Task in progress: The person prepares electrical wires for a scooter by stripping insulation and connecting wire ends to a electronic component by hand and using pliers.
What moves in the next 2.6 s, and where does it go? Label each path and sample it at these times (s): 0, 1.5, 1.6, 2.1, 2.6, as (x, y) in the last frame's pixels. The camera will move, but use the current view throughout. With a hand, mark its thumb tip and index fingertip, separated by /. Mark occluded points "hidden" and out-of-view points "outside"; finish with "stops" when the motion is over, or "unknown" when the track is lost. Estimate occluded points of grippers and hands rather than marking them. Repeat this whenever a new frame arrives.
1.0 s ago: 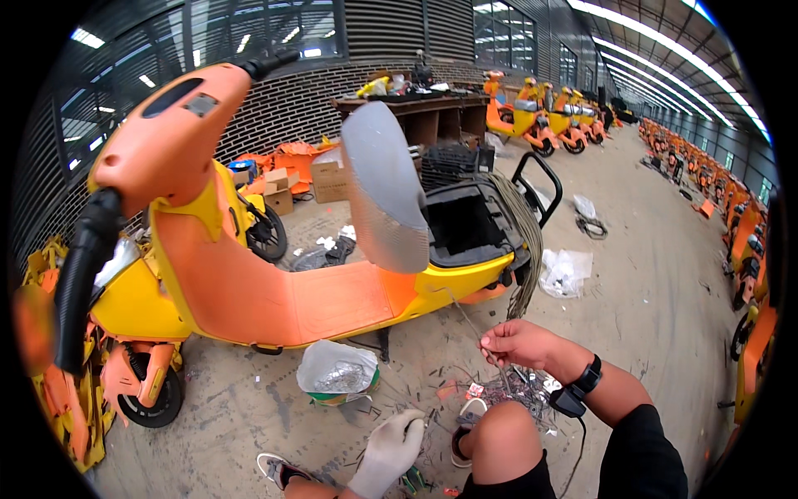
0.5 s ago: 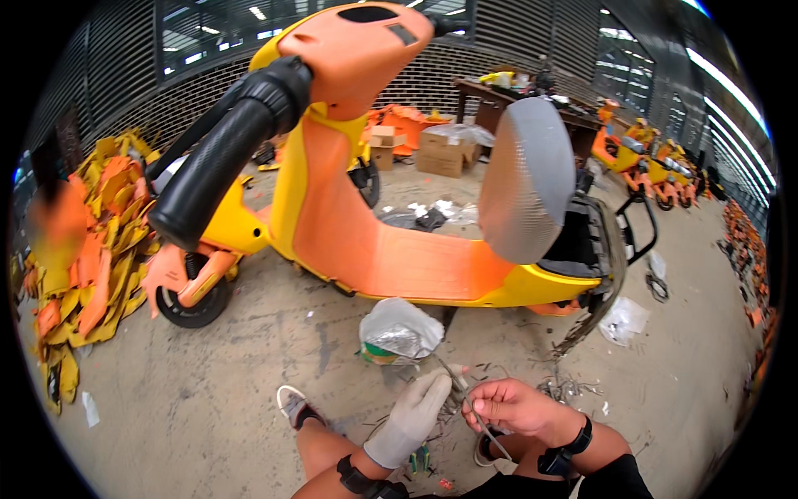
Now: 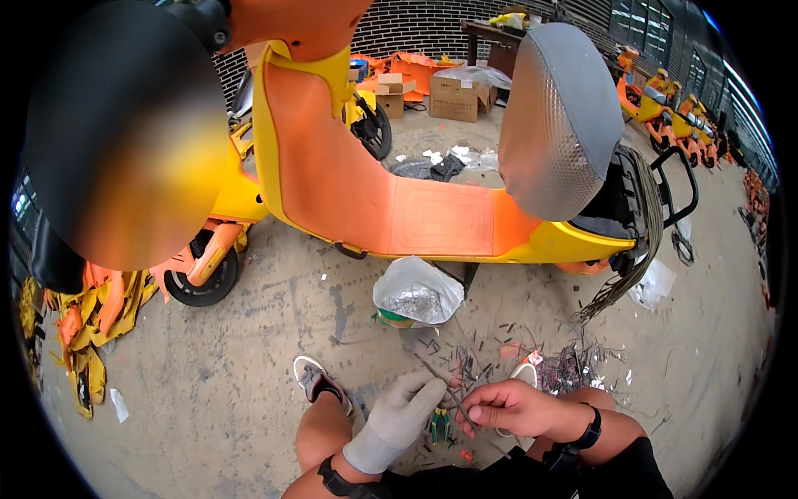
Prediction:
left hand: (440, 385)/(450, 382) (445, 369)/(449, 360) (457, 370)/(462, 359) (466, 366)/(469, 359) (475, 369)/(479, 363)
right hand: (472, 415)/(453, 420) (649, 265)/(651, 267) (649, 248)/(653, 250) (643, 224)/(649, 228) (662, 202)/(660, 207)

